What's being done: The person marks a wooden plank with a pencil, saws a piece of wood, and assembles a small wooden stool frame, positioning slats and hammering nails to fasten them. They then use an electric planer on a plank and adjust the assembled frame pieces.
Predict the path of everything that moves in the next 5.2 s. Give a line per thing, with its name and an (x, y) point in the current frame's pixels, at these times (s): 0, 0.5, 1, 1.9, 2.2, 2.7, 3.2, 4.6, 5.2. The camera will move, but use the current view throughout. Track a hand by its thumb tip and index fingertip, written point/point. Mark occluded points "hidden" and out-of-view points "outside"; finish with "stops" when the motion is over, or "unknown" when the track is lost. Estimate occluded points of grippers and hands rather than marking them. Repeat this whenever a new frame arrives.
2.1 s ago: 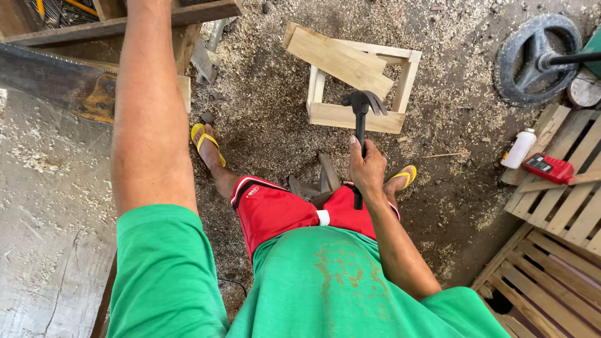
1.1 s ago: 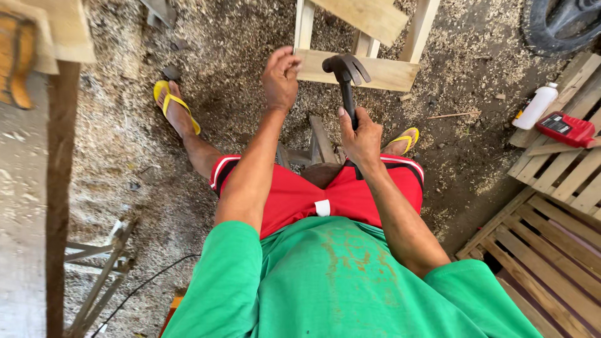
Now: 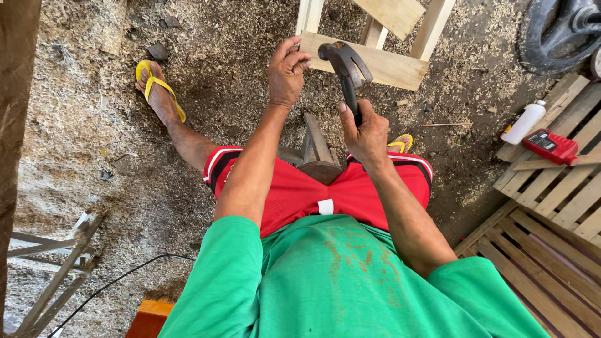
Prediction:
black claw hammer: (349, 89) (341, 92) (344, 95) (394, 103) (410, 102) (406, 112) (408, 117) (356, 104) (350, 89)
brown-stained wooden slat: hidden hidden hidden outside outside (368, 30) (367, 25) stops
longer pale wooden slat: (389, 13) (389, 13) (389, 13) outside outside (386, 30) outside outside outside
left hand: (309, 62)/(311, 55) (310, 63)/(311, 54) (311, 64)/(310, 57) (335, 3)/outside (359, 14)/outside (359, 59)/(368, 24) (366, 10)/outside (301, 69)/(295, 48) (307, 67)/(299, 35)
right hand: (342, 106)/(350, 114) (335, 107)/(345, 113) (340, 112)/(351, 120) (387, 115)/(389, 124) (401, 113)/(400, 125) (397, 119)/(394, 131) (399, 126)/(397, 137) (350, 121)/(359, 130) (344, 108)/(353, 114)

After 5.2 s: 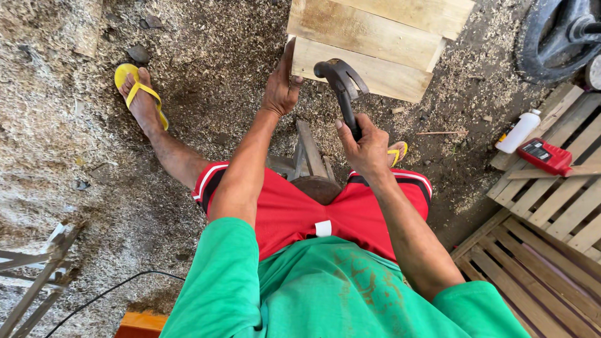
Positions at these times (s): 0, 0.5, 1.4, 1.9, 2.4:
black claw hammer: (346, 101) (344, 97) (329, 104) (329, 91) (338, 99)
right hand: (338, 122)/(348, 128) (339, 117)/(347, 126) (339, 115)/(342, 119) (343, 106)/(346, 107) (349, 113)/(351, 114)

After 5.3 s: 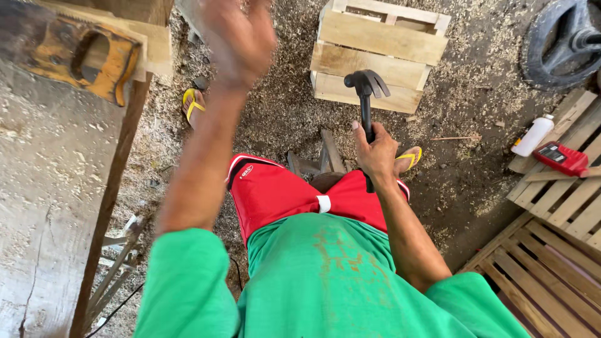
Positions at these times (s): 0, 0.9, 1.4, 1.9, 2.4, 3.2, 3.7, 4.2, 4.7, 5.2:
black claw hammer: (365, 113) (359, 109) (359, 105) (355, 105) (358, 107) (343, 100) (350, 102) (356, 109) (348, 102) (366, 121)
right hand: (356, 124)/(363, 133) (353, 123)/(360, 131) (353, 119)/(359, 126) (349, 123)/(356, 128) (350, 124)/(356, 124) (342, 114)/(350, 118) (349, 119)/(355, 117) (346, 123)/(352, 121) (344, 119)/(354, 123) (363, 132)/(372, 141)

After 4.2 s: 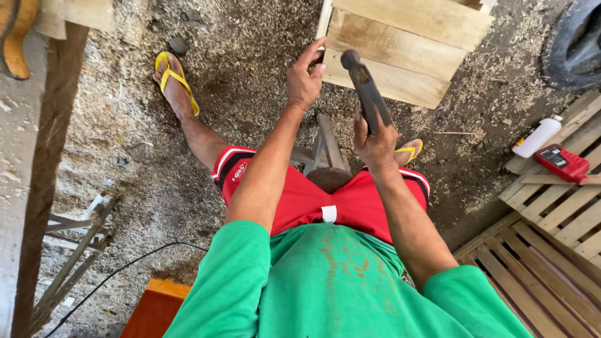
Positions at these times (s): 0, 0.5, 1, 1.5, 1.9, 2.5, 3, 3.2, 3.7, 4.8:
black claw hammer: (369, 96) (360, 85) (378, 111) (412, 118) (407, 116) (410, 115) (409, 115) (408, 117) (424, 126) (430, 53)
brown-stained wooden slat: (395, 44) (395, 44) (399, 49) (405, 49) (403, 50) (401, 51) (401, 51) (403, 52) (400, 44) outside
left hand: (323, 66)/(321, 37) (321, 68)/(321, 37) (335, 45)/(308, 11) (332, 47)/(308, 6) (325, 61)/(306, 10) (349, 87)/(369, 23) (350, 80)/(372, 17) (360, 80)/(374, 18) (353, 34)/(358, 26) outside
right hand: (356, 113)/(363, 109) (353, 106)/(364, 112) (374, 123)/(381, 135) (405, 128)/(402, 140) (399, 125)/(399, 136) (404, 122)/(404, 135) (402, 123)/(401, 136) (400, 124)/(399, 137) (408, 130)/(410, 139) (394, 83)/(415, 72)

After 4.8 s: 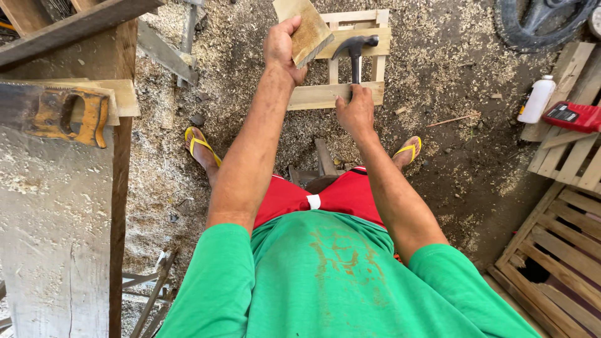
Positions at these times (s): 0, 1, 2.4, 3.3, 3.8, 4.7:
black claw hammer: (356, 68) (362, 72) (358, 65) (367, 68) (377, 66) (375, 66)
brown-stained wooden slat: (303, 28) (273, 68) (331, 78) stops
left hand: (294, 16)/(306, 19) (285, 93)/(258, 55) (286, 84)/(264, 65) (284, 86)/(283, 78) stops
right hand: (338, 96)/(352, 84) (355, 110)/(364, 110) (366, 100)/(376, 96) (388, 106)/(381, 90) (392, 106)/(388, 97) (390, 107)/(387, 97)

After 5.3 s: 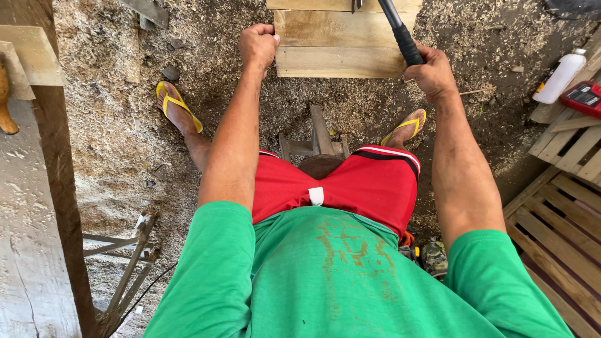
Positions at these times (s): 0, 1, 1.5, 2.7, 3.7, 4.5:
black claw hammer: (395, 21) (385, 26) (386, 70) hidden hidden hidden
brown-stained wooden slat: (343, 29) (266, 35) (247, 50) outside outside outside
left hand: (278, 38)/(278, 30) (193, 39)/(193, 41) (106, 37)/(127, 49) outside (85, 334)/(99, 332) (96, 322)/(102, 320)
right hand: (406, 76)/(402, 56) (373, 80)/(389, 66) (359, 99)/(361, 23) outside outside outside

